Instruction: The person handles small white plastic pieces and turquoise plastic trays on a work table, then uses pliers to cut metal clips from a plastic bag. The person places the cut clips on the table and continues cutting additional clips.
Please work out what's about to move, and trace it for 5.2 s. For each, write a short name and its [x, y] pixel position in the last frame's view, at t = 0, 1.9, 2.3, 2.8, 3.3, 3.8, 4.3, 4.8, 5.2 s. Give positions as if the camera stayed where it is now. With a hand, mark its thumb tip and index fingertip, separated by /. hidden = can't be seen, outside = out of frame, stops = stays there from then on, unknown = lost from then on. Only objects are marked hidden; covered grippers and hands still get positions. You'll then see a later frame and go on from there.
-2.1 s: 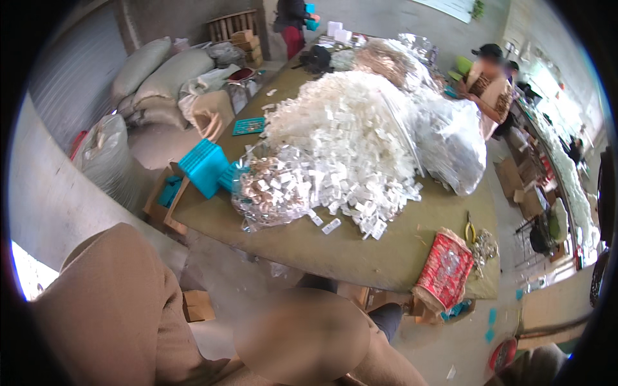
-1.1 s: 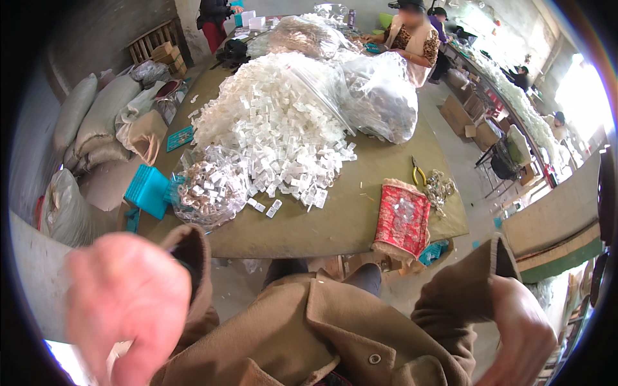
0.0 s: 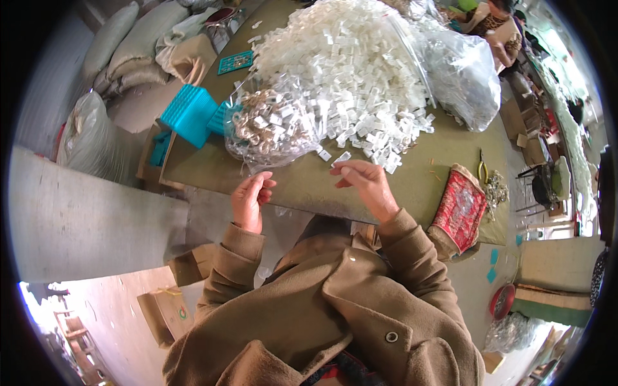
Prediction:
clear plastic bag of white and metal clips: [271, 123] [258, 146] [256, 146] [255, 147] [249, 148] [232, 140] [244, 156] stops
left hand: [258, 177]/[267, 173] [178, 138]/[180, 131] [181, 152]/[179, 138] [169, 154]/[173, 145] [232, 172]/[189, 137] [157, 142]/[179, 134] [187, 140]/[179, 126] [201, 134]/[200, 131] [212, 150]/[209, 142]
right hand: [345, 170]/[335, 167] [304, 71]/[298, 70] [299, 83]/[295, 83] [298, 73]/[287, 67] [288, 113]/[282, 81] [255, 82]/[250, 92] [290, 94]/[291, 83] [263, 108]/[260, 113] [276, 114]/[275, 124]

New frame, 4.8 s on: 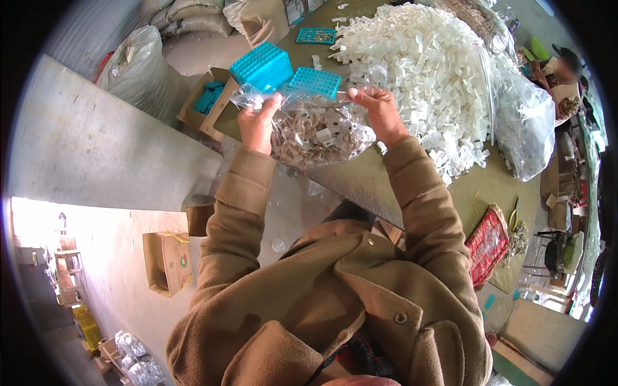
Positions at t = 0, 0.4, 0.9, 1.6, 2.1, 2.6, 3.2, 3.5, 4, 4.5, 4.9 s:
clear plastic bag of white and metal clips: [316, 131] [318, 131] [320, 131] [309, 130] [308, 141] [258, 137] [251, 145] [251, 144] [254, 126] [286, 90] [282, 96]
stack of turquoise trays: [315, 84] [315, 84] [315, 84] [315, 84] [315, 84] [315, 84] [296, 86] [296, 87] [329, 102] [346, 105] [346, 105]
left hand: [276, 96]/[275, 93] [284, 116]/[282, 106] [286, 100]/[287, 104] [274, 94]/[280, 92] [273, 130]/[284, 131] [209, 140]/[219, 137] [204, 154]/[213, 148] [206, 152]/[215, 148] [206, 132]/[220, 131] [249, 85]/[246, 82] [259, 105]/[231, 98]
right hand: [349, 92]/[343, 95] [356, 102]/[351, 111] [360, 86]/[352, 97] [327, 99]/[327, 96] [356, 97]/[335, 84] [311, 89]/[319, 67] [297, 111]/[304, 73] [303, 110]/[306, 73] [338, 127]/[342, 86] [346, 127]/[362, 90] [336, 124]/[363, 88]

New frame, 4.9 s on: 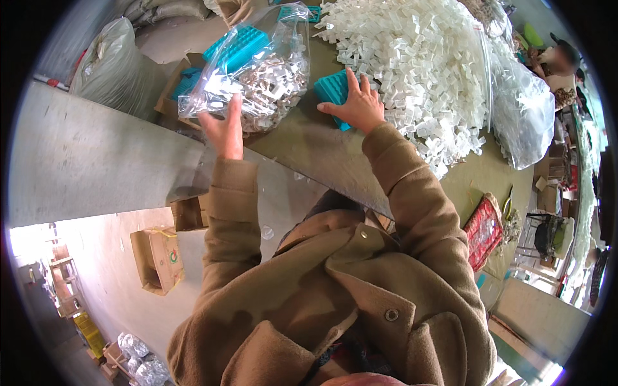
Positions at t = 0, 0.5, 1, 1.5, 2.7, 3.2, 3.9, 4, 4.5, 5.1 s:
stack of turquoise trays: [336, 91] [335, 92] [334, 92] [335, 91] [351, 91] [386, 174] [434, 225] [433, 226] [436, 233] [430, 228]
empty turquoise tray: hidden hidden hidden hidden [353, 88] [383, 168] [431, 217] [430, 218] [428, 223] [423, 219]
left hand: [236, 95]/[206, 88] [304, 143]/[305, 133] [315, 119]/[321, 117] [319, 108]/[324, 104] [355, 92]/[351, 87] [379, 160]/[384, 151] [435, 197]/[438, 169] [436, 198]/[438, 175] [439, 203]/[446, 186] [426, 199]/[437, 178]
right hand: [323, 110]/[352, 70] [324, 105]/[350, 69] [333, 108]/[352, 68] [336, 105]/[353, 67] [349, 113]/[370, 69] [394, 162]/[390, 149] [438, 206]/[408, 181] [435, 206]/[405, 183] [431, 206]/[404, 185] [428, 202]/[402, 181]

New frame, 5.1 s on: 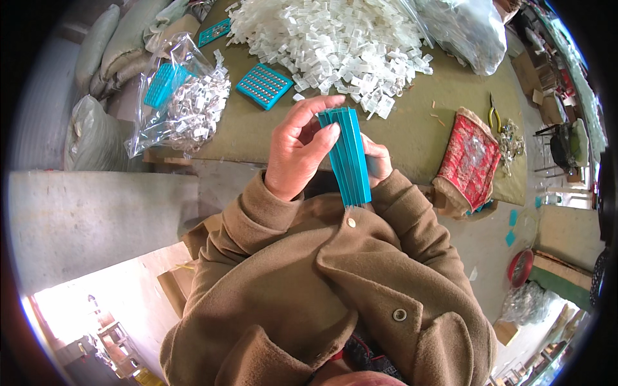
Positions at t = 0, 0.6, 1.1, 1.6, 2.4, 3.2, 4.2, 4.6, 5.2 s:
stack of turquoise trays: [347, 156] [291, 141] [247, 151] [242, 146] [254, 152] [304, 127] [302, 131] [287, 155] [306, 156]
small stack of filled turquoise trays: [265, 85] [265, 85] [261, 84] [259, 84] [289, 131] [274, 134] [274, 134] [286, 159] [304, 160]
empty turquoise tray: [359, 155] [291, 140] [247, 150] [242, 145] [254, 151] [304, 126] [302, 130] [287, 154] [306, 155]
left hand: [335, 128]/[338, 102] [284, 141]/[288, 128] [237, 153]/[242, 142] [232, 149]/[237, 139] [242, 154]/[249, 145] [284, 140]/[292, 132] [269, 161]/[279, 161] [286, 163]/[289, 157] [297, 164]/[300, 152]
right hand: [363, 136]/[333, 128] [287, 128]/[293, 124] [264, 101]/[273, 68] [264, 94]/[272, 67] [300, 150]/[299, 115] [314, 118]/[313, 106] [303, 120]/[310, 110] [292, 146]/[303, 139] [309, 141]/[305, 133]

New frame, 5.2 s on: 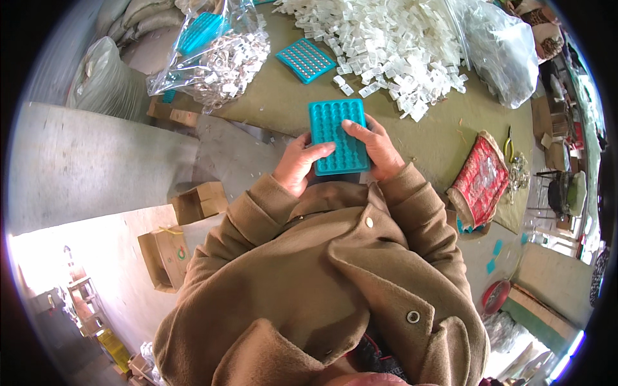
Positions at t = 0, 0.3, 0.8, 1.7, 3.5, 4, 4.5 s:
stack of turquoise trays: [339, 137] [371, 139] [378, 162] [371, 179] [380, 173] [387, 177] [448, 143]
small stack of filled turquoise trays: [338, 140] [354, 137] [368, 161] [360, 179] [368, 172] [376, 176] [446, 146]
empty turquoise tray: [339, 136] [379, 140] [391, 163] [386, 180] [392, 175] [400, 180] [449, 142]
left hand: [329, 143]/[332, 132] [352, 125]/[355, 136] [366, 128]/[374, 109] [368, 157]/[376, 134] [371, 141]/[379, 128] [386, 150]/[394, 133] [368, 141]/[372, 130]
right hand: [347, 123]/[340, 115] [390, 130]/[369, 130] [399, 147]/[368, 139] [393, 166]/[358, 157] [401, 164]/[371, 155] [409, 169]/[378, 154] [453, 135]/[456, 130]

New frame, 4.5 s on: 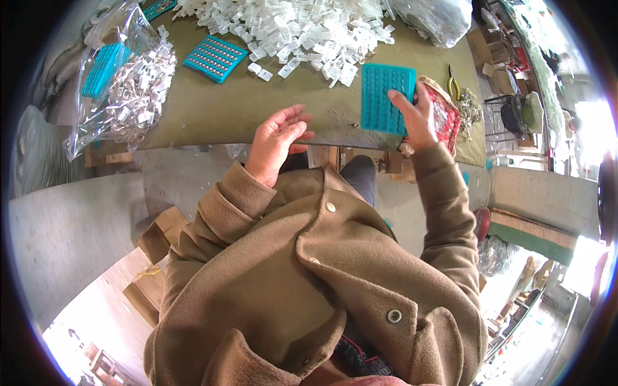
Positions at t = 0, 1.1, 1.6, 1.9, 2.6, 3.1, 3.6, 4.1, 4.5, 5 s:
empty turquoise tray: [388, 98] [381, 99] [396, 104] [396, 104] [423, 88] [413, 94] [262, 68] [213, 63] stops
left hand: [301, 123]/[302, 109] [348, 130]/[346, 124] [342, 111]/[340, 108] [348, 92]/[347, 86] [342, 94]/[344, 91] [361, 101]/[360, 94] [239, 97]/[242, 95] [199, 88]/[200, 84] [211, 74]/[211, 71] [207, 74]/[198, 68]
right hand: [391, 90]/[393, 83] [374, 118]/[368, 98] [385, 120]/[383, 101] [384, 124]/[384, 109] [423, 109]/[427, 108] [436, 107]/[428, 103] [285, 69]/[284, 56] [228, 57]/[233, 48] [222, 59]/[231, 43] [216, 55]/[235, 48]

